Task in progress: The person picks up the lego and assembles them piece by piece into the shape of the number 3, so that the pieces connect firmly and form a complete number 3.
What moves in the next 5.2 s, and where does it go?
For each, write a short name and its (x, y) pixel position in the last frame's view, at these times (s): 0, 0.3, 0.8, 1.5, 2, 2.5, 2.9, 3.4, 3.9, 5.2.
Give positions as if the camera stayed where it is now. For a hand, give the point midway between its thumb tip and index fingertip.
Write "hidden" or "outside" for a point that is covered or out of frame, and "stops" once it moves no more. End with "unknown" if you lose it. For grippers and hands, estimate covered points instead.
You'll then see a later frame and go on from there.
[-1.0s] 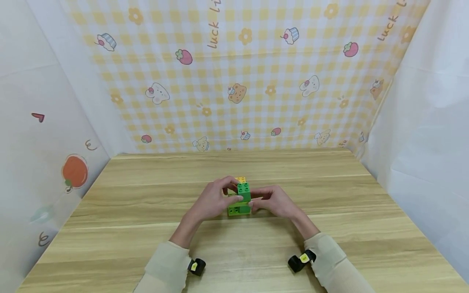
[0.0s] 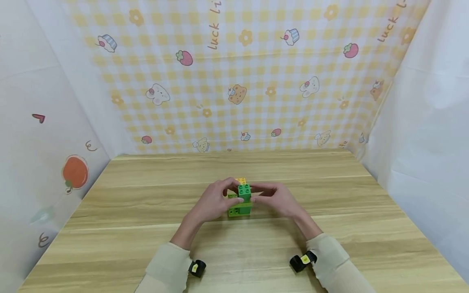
left hand: (240, 196) (240, 197) (240, 197) (240, 197) (240, 198) (239, 197) (228, 189) (224, 186) stops

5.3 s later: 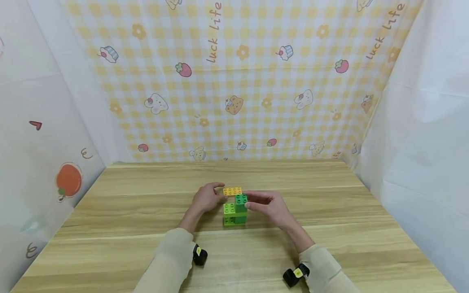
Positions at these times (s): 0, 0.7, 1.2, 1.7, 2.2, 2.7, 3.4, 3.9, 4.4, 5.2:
flat yellow lego plate: (233, 191) (232, 190) (230, 191) (228, 189) (226, 188) stops

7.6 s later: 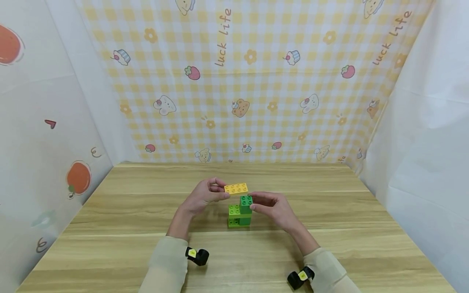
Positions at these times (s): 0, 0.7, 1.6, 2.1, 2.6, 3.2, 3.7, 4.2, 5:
flat yellow lego plate: (237, 189) (238, 191) (239, 195) stops
left hand: (225, 193) (226, 197) (228, 200) stops

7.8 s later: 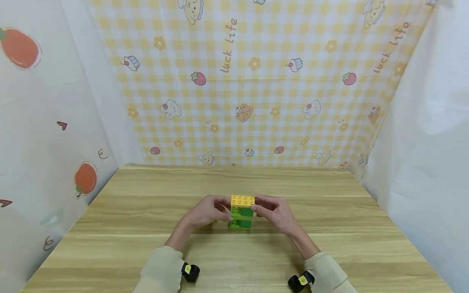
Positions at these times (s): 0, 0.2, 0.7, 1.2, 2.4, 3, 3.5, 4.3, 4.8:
flat yellow lego plate: (243, 200) (243, 201) (243, 200) (243, 198) (242, 189) (243, 188) (243, 189) (242, 190) (241, 193)

